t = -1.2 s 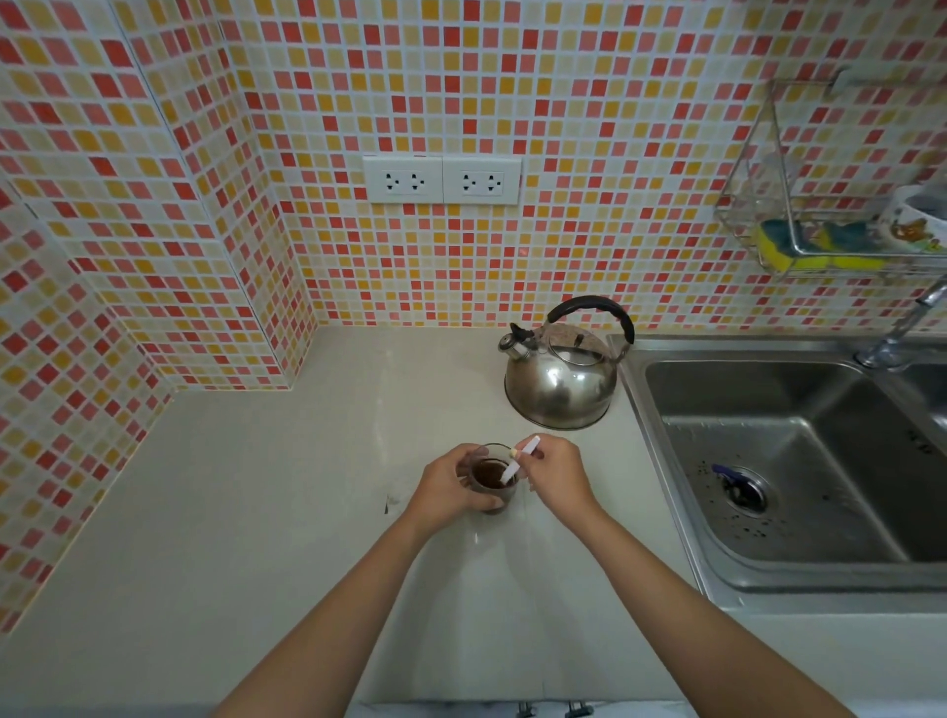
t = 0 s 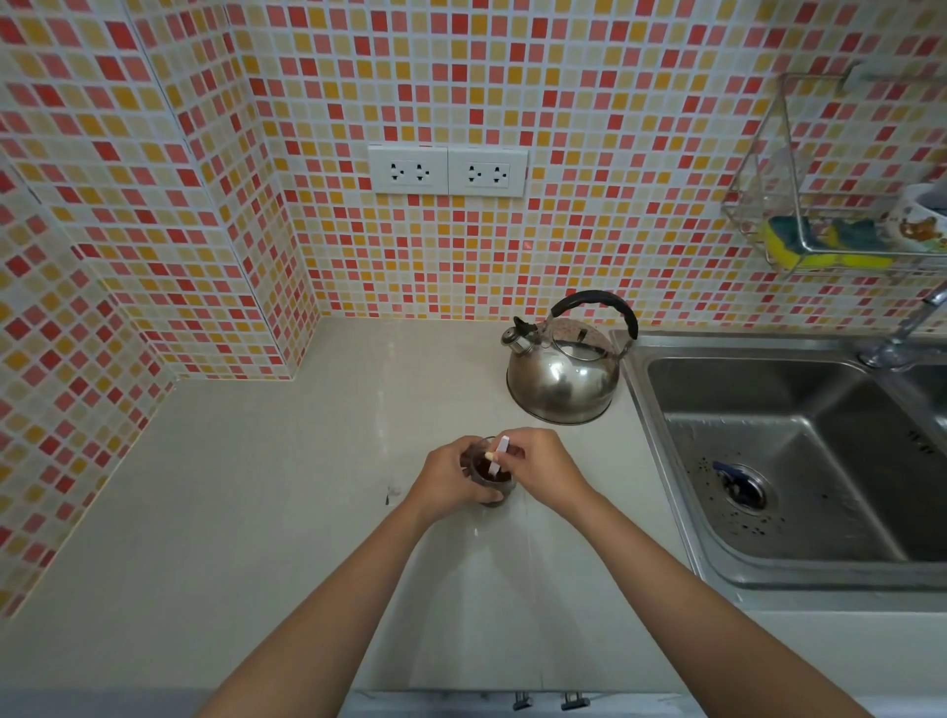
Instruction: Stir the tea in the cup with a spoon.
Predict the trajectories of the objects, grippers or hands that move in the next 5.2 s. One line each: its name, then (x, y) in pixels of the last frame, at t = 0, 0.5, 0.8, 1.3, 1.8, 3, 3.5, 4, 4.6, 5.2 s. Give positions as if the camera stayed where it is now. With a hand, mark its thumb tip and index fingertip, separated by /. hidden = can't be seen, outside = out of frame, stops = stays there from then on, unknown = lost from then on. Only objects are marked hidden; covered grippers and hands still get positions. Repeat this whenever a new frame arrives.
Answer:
white plastic spoon: (499, 456) (508, 446) (523, 449) (504, 457) (514, 446) (501, 457) (505, 448) (514, 442) (506, 454) (510, 453)
right hand: (497, 452)/(493, 463) (510, 436)/(506, 453) (531, 442)/(521, 448) (503, 453)/(496, 460) (515, 438)/(507, 449) (507, 458)/(499, 466) (506, 445)/(499, 454) (526, 426)/(518, 434) (507, 449)/(499, 461) (513, 449)/(504, 467)

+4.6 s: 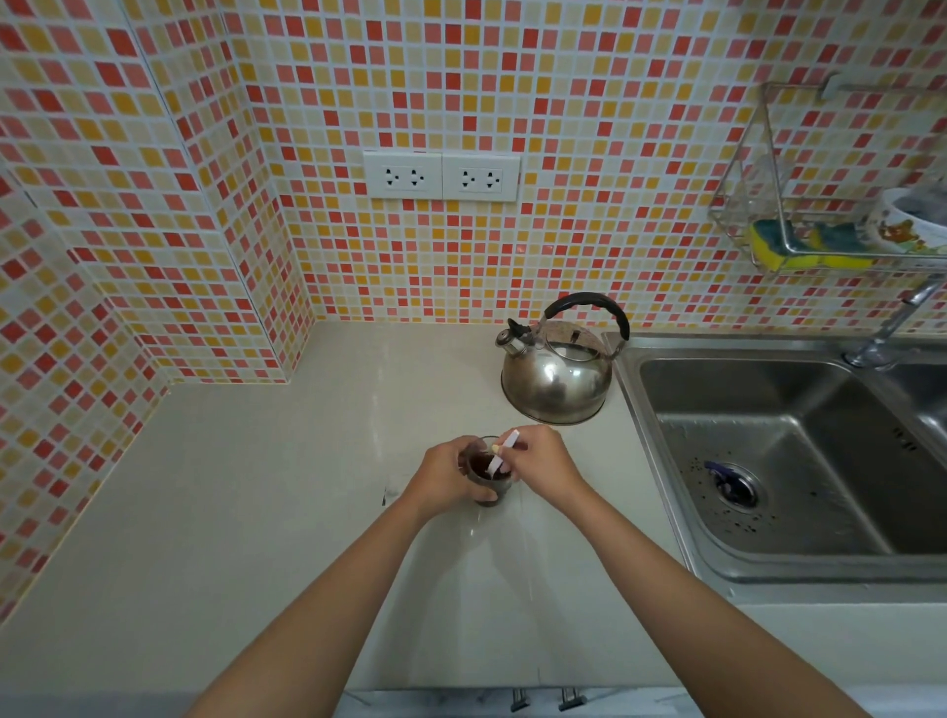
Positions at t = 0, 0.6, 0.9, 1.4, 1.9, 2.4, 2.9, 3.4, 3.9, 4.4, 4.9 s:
right hand: (502, 448)/(494, 460) (508, 448)/(500, 466) (509, 445)/(502, 457) (499, 445)/(492, 455) (509, 443)/(502, 456) (511, 446)/(504, 462) (499, 446)/(493, 458) (516, 440)/(508, 460) (506, 442)/(499, 461) (515, 435)/(503, 456) (523, 449)/(514, 471)

